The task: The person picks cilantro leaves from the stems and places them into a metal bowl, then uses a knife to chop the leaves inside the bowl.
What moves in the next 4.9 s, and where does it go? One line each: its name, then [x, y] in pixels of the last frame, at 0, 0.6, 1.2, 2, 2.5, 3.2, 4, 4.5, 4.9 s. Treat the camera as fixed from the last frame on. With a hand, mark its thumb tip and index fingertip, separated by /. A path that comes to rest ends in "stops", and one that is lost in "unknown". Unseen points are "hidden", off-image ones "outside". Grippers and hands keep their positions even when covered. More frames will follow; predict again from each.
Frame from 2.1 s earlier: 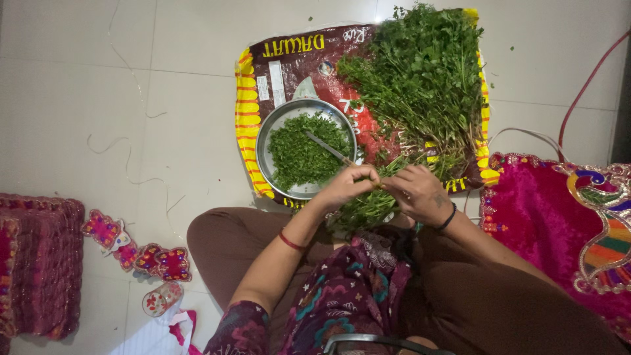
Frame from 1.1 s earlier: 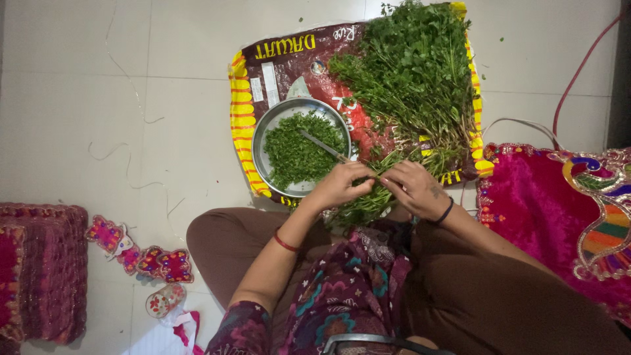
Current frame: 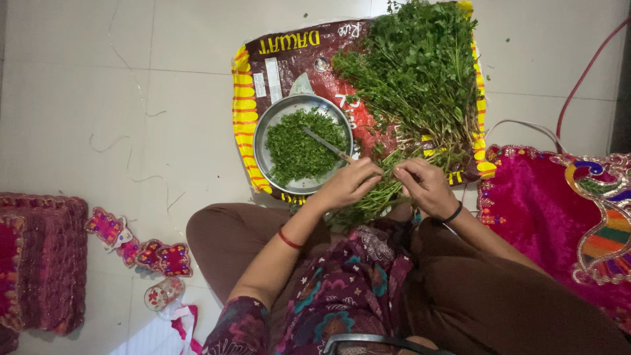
cilantro sprig: [387, 173] [385, 176] [371, 182] hidden hidden hidden hidden hidden hidden
cilantro sprig: hidden hidden hidden hidden hidden hidden [376, 126] [372, 163] [374, 176]
left hand: [378, 181]/[380, 175] [380, 184]/[384, 183] [331, 141]/[330, 150] [316, 133]/[321, 144] [322, 135]/[331, 135] [324, 137]/[333, 144] [330, 138]/[336, 146] [364, 168]/[363, 158] [368, 184]/[370, 175]
right hand: [398, 174]/[395, 171] [396, 180]/[391, 168] [372, 191]/[369, 183] [432, 154]/[425, 142] [433, 175]/[414, 165] [396, 125]/[401, 118] [401, 128]/[401, 122] [384, 170]/[384, 164] [381, 184]/[381, 178]

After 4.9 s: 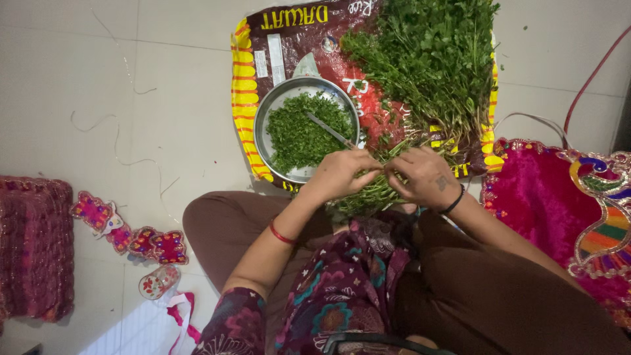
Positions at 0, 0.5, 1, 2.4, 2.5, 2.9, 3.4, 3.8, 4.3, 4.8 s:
cilantro sprig: [384, 167] [385, 166] [393, 161] [388, 165] [389, 164] [398, 162] [412, 153] hidden hidden hidden
left hand: [378, 174]/[379, 166] [357, 148]/[360, 145] [344, 132]/[349, 134] [369, 172]/[366, 166] [370, 172]/[365, 166] [347, 142]/[348, 139] [323, 129]/[323, 129] [339, 135]/[342, 130] [331, 134]/[334, 122] [331, 142]/[336, 130]
right hand: [390, 175]/[390, 169] [394, 177]/[394, 172] [407, 168]/[408, 164] [412, 167]/[407, 165] [410, 168]/[406, 167] [415, 167]/[411, 164] [432, 164]/[420, 152] [426, 165]/[422, 155] [433, 125]/[433, 119] [433, 116]/[441, 114]

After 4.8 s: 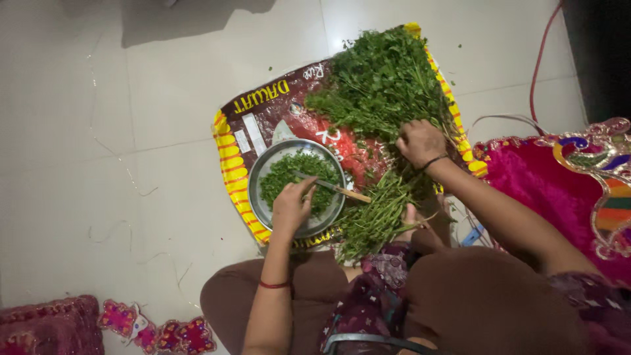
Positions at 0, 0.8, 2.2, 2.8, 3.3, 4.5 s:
small bunch of cilantro stems: hidden [355, 125] [349, 128] [354, 129] [358, 125] [366, 153]
left hand: [314, 190]/[316, 178] [309, 194]/[312, 184] [362, 187]/[364, 172] [372, 161]/[374, 146] [361, 165]/[369, 143] [346, 163]/[341, 158]
right hand: [401, 140]/[408, 137] [392, 139]/[394, 135] [383, 145]/[386, 136] [386, 146]/[390, 138] [394, 135]/[395, 129] [407, 132]/[404, 133]

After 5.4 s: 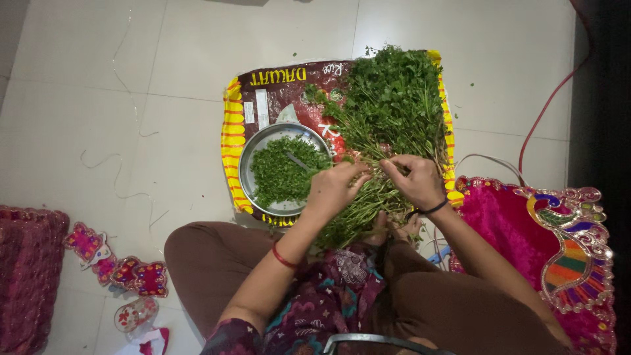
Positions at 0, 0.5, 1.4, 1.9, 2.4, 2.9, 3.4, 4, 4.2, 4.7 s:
small bunch of cilantro stems: [363, 168] [366, 171] [343, 168] [334, 172] [337, 189] [345, 208] [347, 205] [349, 202] [350, 197] [358, 188]
left hand: [370, 182]/[367, 171] [368, 183]/[368, 177] [307, 160]/[310, 158] [289, 164]/[288, 165] [345, 198]/[349, 193] [343, 212]/[348, 211] [349, 211]/[356, 215] [347, 206]/[350, 209] [343, 195]/[348, 198] [302, 172]/[300, 184]
right hand: [384, 163]/[387, 161] [379, 172]/[385, 171] [382, 174]/[384, 173] [384, 177]/[383, 178] [378, 183]/[376, 185] [374, 192]/[375, 190] [381, 186]/[379, 188] [381, 188]/[380, 189] [380, 188]/[380, 187] [392, 183]/[391, 183]

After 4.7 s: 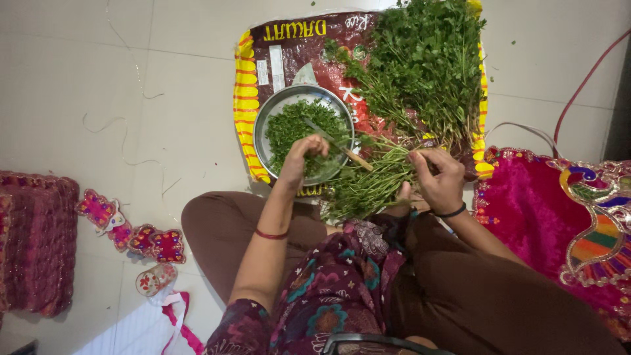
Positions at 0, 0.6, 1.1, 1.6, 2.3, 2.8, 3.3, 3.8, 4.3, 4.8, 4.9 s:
small bunch of cilantro stems: [377, 160] [380, 159] [380, 161] [378, 164] [377, 162] [383, 155] [390, 148] stops
left hand: [315, 141]/[313, 153] [341, 158]/[336, 156] [354, 170]/[353, 164] [356, 188]/[361, 185] [345, 150]/[347, 151] [316, 136]/[323, 138] [313, 137]/[313, 145] [360, 161]/[354, 161] [364, 163]/[363, 159] [315, 139]/[318, 140] [321, 141]/[322, 144]
right hand: [415, 155]/[414, 154] [418, 152]/[416, 152] [416, 152]/[416, 152] [416, 153]/[417, 153] [411, 157]/[413, 156] [419, 152]/[420, 151] [427, 150]/[423, 152] [429, 149]/[424, 150] [428, 149]/[422, 150] stops

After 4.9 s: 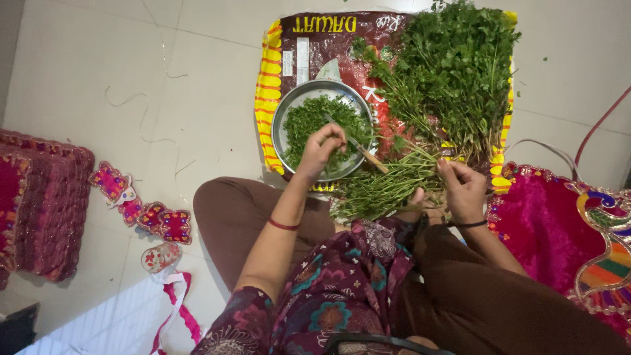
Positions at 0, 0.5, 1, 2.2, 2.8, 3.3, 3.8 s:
small bunch of cilantro stems: [407, 156] [399, 164] [397, 171] [393, 160] [395, 166] stops
left hand: [340, 140]/[342, 143] [369, 152]/[368, 145] [363, 176]/[366, 170] [368, 151]/[370, 147] [355, 132]/[360, 129] [368, 162]/[366, 151] [375, 166]/[381, 160]
right hand: [443, 164]/[439, 164] [435, 169]/[430, 169] [438, 168]/[438, 166] [432, 163]/[432, 159] [430, 167]/[428, 163] [427, 169]/[428, 165] [424, 170]/[425, 167]

